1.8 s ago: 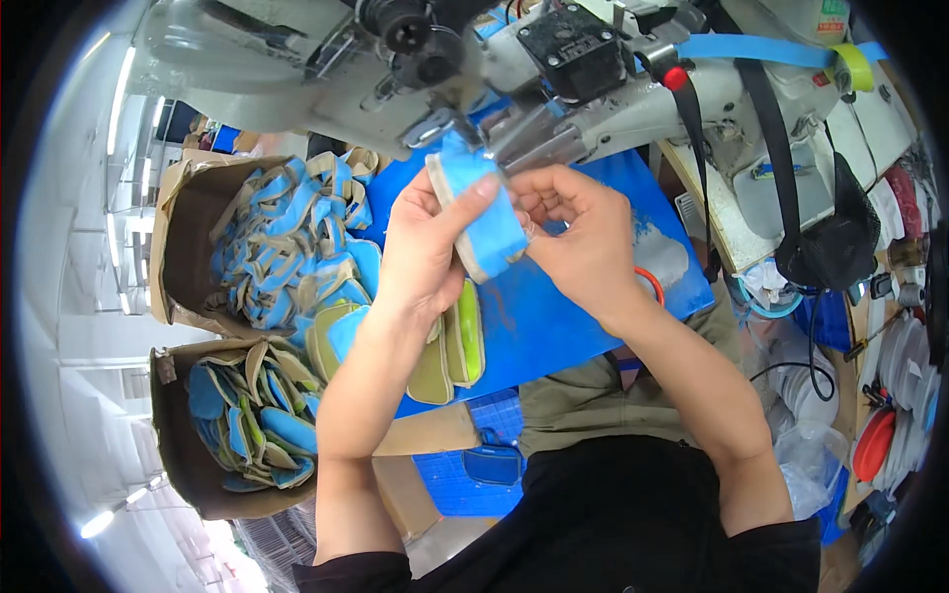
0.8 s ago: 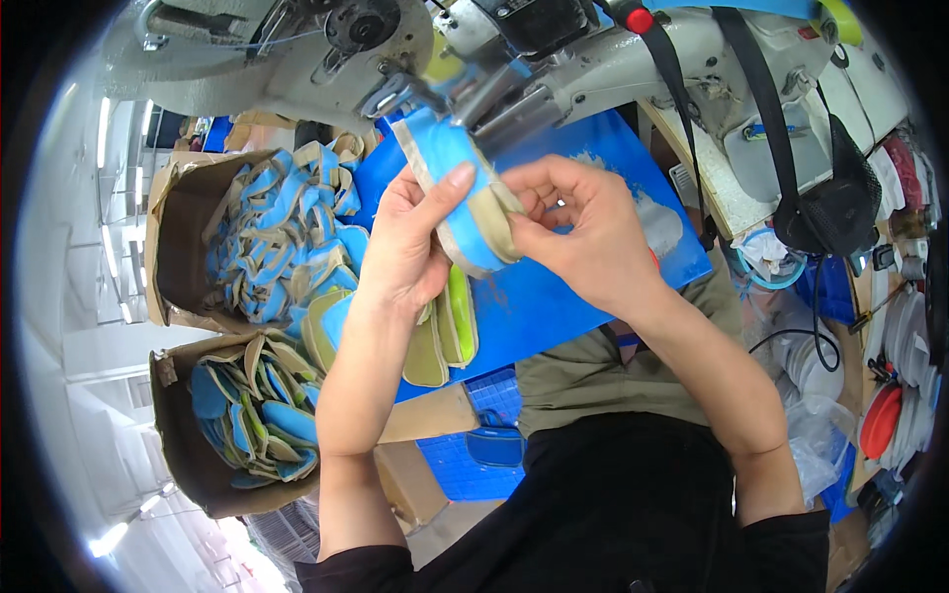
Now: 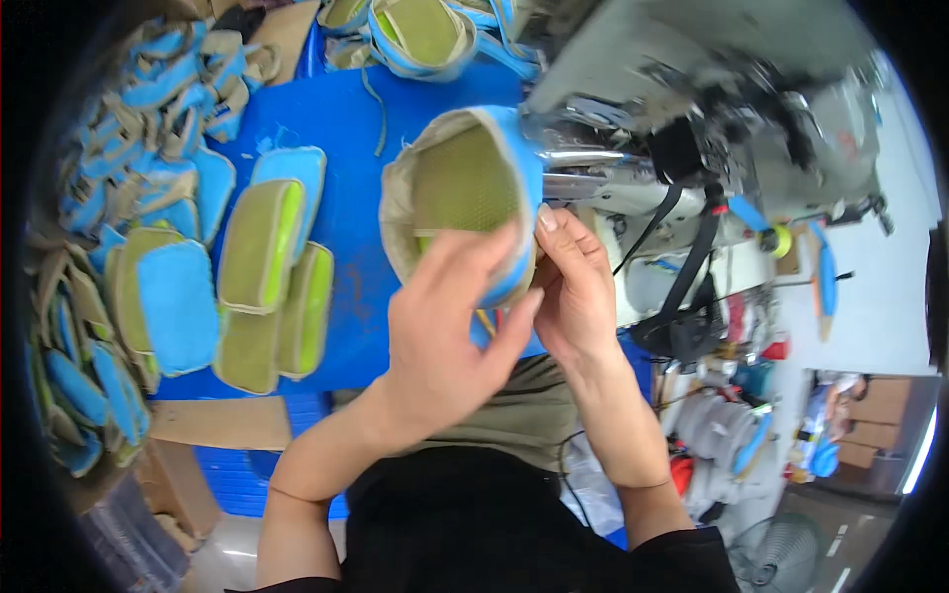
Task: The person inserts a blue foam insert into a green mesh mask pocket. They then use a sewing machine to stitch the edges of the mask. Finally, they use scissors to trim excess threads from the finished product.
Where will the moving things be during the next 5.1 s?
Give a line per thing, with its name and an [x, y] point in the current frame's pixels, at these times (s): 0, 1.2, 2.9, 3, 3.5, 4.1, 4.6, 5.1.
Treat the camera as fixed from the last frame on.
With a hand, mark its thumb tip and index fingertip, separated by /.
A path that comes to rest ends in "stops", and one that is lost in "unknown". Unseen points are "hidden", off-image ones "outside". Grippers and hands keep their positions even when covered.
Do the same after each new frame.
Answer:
blue and green mesh fabric pouch: [460, 196] [482, 185] [484, 203] [480, 198] [479, 192] [479, 188] [457, 179] [474, 177]
left hand: [521, 294]/[520, 232] [513, 263]/[506, 215] [495, 177]/[495, 169] [483, 164]/[485, 166] [503, 157]/[494, 154] [525, 172]/[509, 149] [442, 187]/[438, 173] [504, 192]/[500, 160]
right hand: [549, 214]/[528, 229] [511, 257]/[514, 221] [510, 231]/[513, 210] [508, 235]/[512, 215] [499, 231]/[507, 216] [506, 215]/[516, 193] [494, 207]/[515, 196] [495, 208]/[514, 201]

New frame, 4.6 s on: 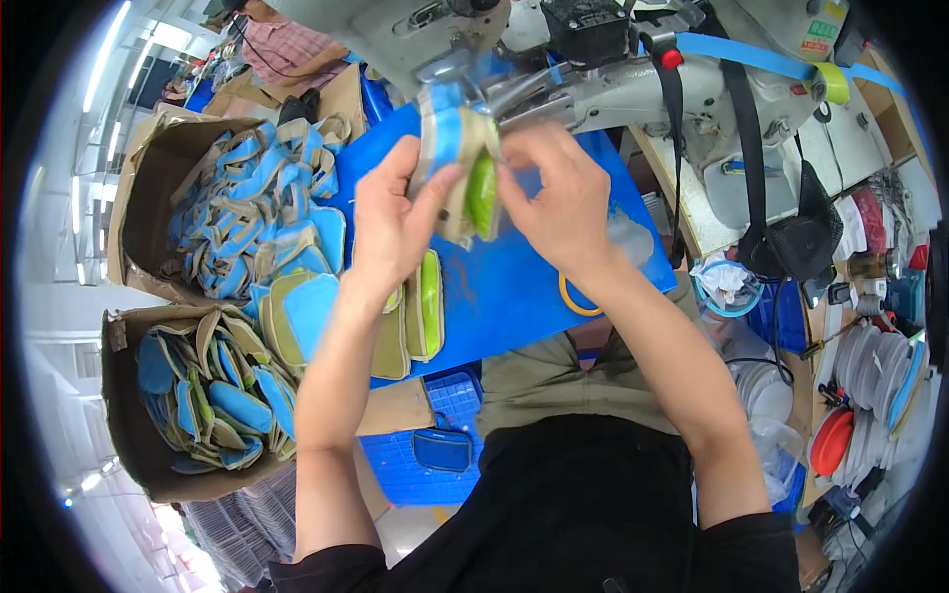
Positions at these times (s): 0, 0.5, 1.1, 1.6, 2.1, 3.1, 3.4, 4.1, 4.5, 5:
blue and green mesh fabric pouch: [460, 160] [467, 153] [479, 182] [488, 200] [486, 199] [478, 173] [478, 178] [471, 164] [471, 164] [465, 153]
left hand: [451, 170]/[447, 162] [486, 154]/[484, 130] [499, 144]/[481, 124] [500, 141]/[480, 121] [522, 197]/[511, 181] [497, 145]/[492, 146] [503, 161]/[499, 160] [486, 177]/[495, 166] [491, 181]/[500, 173] [479, 144]/[483, 133]
right hand: [505, 168]/[511, 152] [507, 169]/[512, 156] [506, 174]/[506, 157] [509, 189]/[502, 169] [544, 259]/[536, 235] [530, 218]/[519, 196] [530, 221]/[521, 198] [519, 181]/[504, 163] [513, 190]/[509, 182] [494, 153]/[493, 145]

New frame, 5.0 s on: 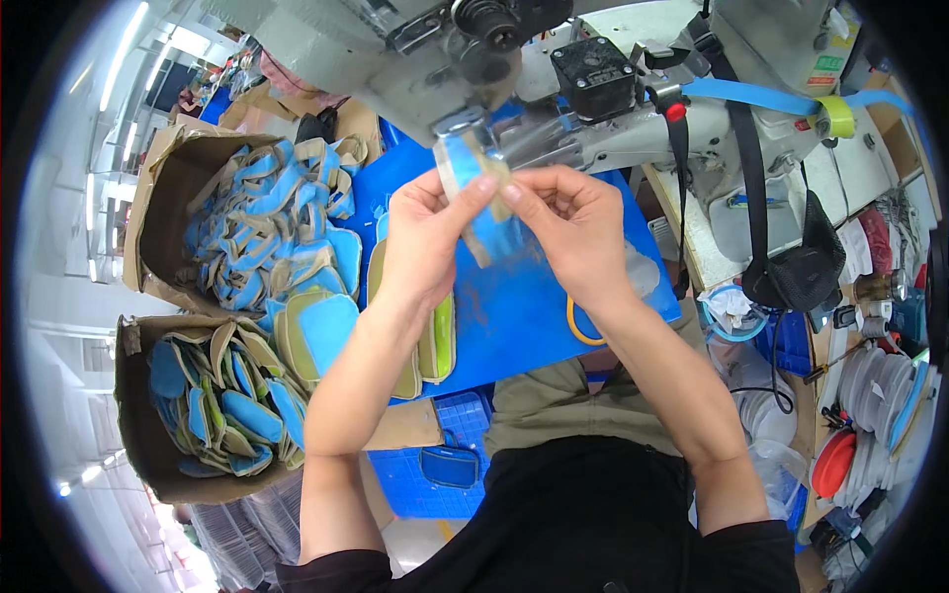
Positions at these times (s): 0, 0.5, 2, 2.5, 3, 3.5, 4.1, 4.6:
blue and green mesh fabric pouch: [477, 193] [475, 177] [493, 199] [492, 198] [489, 200] [480, 213] [481, 207] [497, 186]
left hand: [490, 184]/[495, 172] [504, 196]/[486, 159] [487, 162]/[476, 136] [491, 171]/[477, 138] [490, 164]/[476, 135] [488, 161]/[490, 146] [477, 141]/[482, 133] [440, 113]/[464, 118]
right hand: [504, 194]/[504, 185] [499, 223]/[509, 203] [559, 201]/[555, 190] [651, 133]/[644, 148] [509, 209]/[508, 194] [526, 208]/[514, 191] [519, 196]/[507, 185] [753, 148]/[753, 136]

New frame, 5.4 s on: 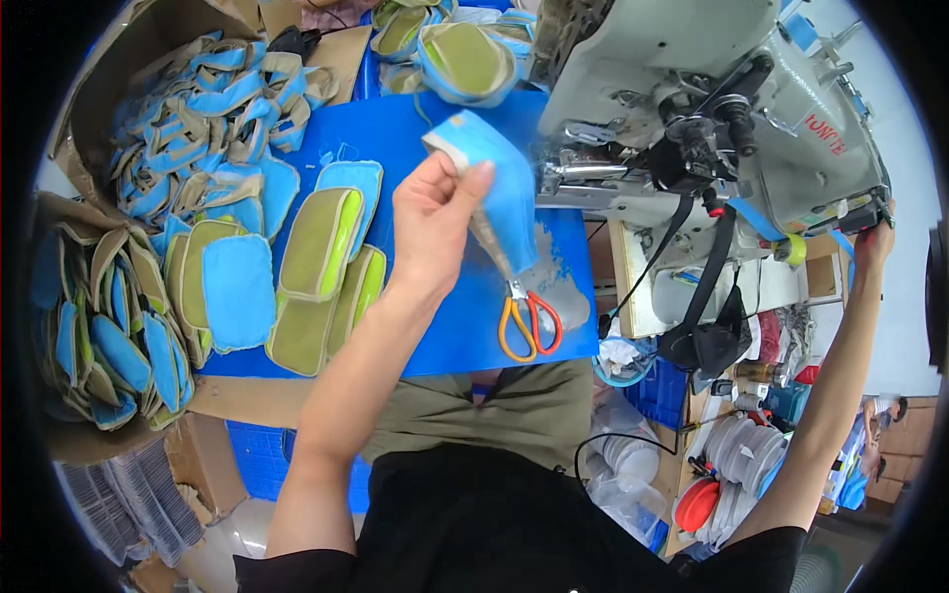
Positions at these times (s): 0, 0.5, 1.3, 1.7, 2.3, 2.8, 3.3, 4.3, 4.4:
blue and green mesh fabric pouch: [489, 184] [435, 251] [430, 262] [454, 332] [498, 376] [498, 495] [506, 414] [505, 428] [506, 435]
scissors with red and yellow handles: [520, 302] [520, 302] [545, 308] [526, 288] stops
left hand: [486, 171]/[487, 169] [432, 224]/[432, 207] [441, 248]/[439, 233] [495, 385]/[492, 373] [437, 349]/[460, 327] [465, 535]/[473, 527] [469, 390]/[502, 404] [494, 439]/[514, 411] [495, 448]/[516, 420]
right hand: [889, 199]/[876, 187] [536, 347]/[544, 314] [529, 338]/[533, 304] [510, 373]/[524, 308] [541, 375]/[555, 354] [547, 541]/[545, 539] [556, 374]/[544, 391] [507, 379]/[512, 383] [511, 386]/[512, 388]

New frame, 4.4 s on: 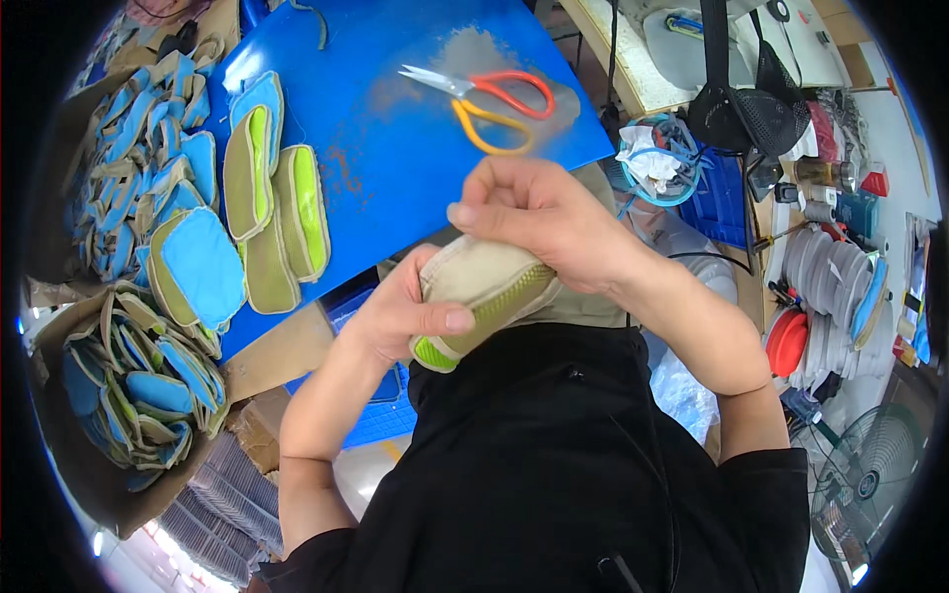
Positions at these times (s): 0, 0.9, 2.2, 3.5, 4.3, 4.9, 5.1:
blue and green mesh fabric pouch: [482, 294] [486, 284] [475, 204] [490, 245] [512, 282] [485, 285] [487, 282]
left hand: [467, 318]/[501, 267] [461, 316]/[490, 272] [394, 203]/[393, 172] [461, 242]/[459, 220] [461, 280]/[490, 264] [477, 299]/[499, 271] [480, 279]/[507, 265]
right hand: [456, 215]/[468, 220] [465, 197]/[466, 216] [549, 127]/[557, 154] [477, 243]/[511, 239] [526, 180]/[524, 234] [486, 203]/[527, 250] [492, 200]/[531, 245]

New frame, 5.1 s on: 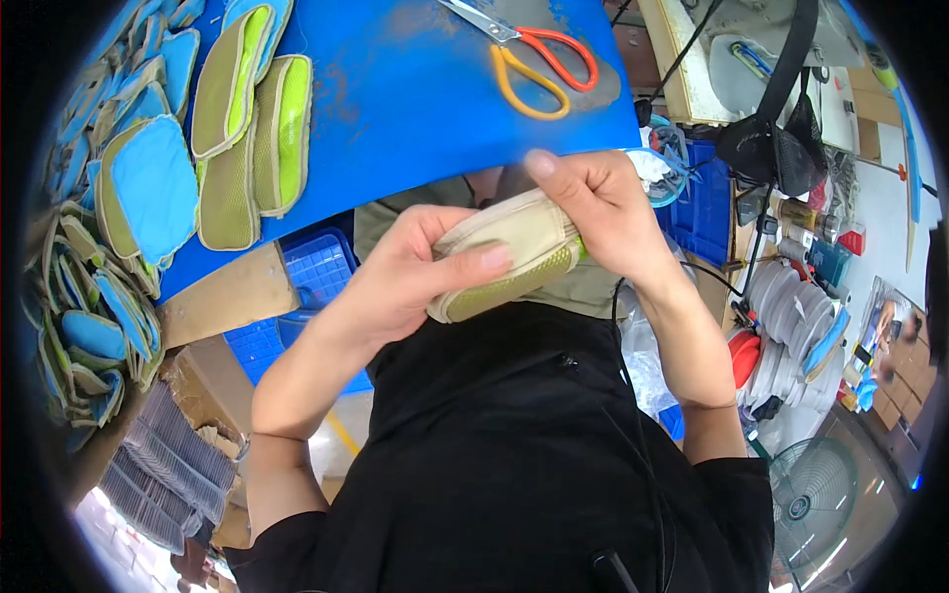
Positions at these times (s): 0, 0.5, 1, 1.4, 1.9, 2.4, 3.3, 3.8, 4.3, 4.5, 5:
blue and green mesh fabric pouch: [504, 255] [514, 234] [496, 242] [493, 234] [479, 231] [494, 204] [430, 164] [448, 153] [453, 130] [438, 119] [434, 118]
left hand: [508, 252]/[529, 239] [482, 243]/[514, 232] [487, 230]/[494, 221] [436, 180]/[472, 192] [475, 198]/[455, 205] [442, 205]/[412, 197] [341, 138]/[324, 168] [399, 195]/[384, 146] [421, 205]/[411, 165] [395, 173]/[382, 148] [415, 185]/[356, 139]
right hand: [530, 163]/[553, 223] [607, 107]/[572, 150] [566, 137]/[537, 183] [586, 117]/[562, 151] [542, 153]/[535, 192] [538, 173]/[570, 179] [516, 207]/[564, 215] [537, 109]/[533, 125] [513, 138]/[535, 137] [497, 139]/[523, 146] [521, 145]/[540, 146]

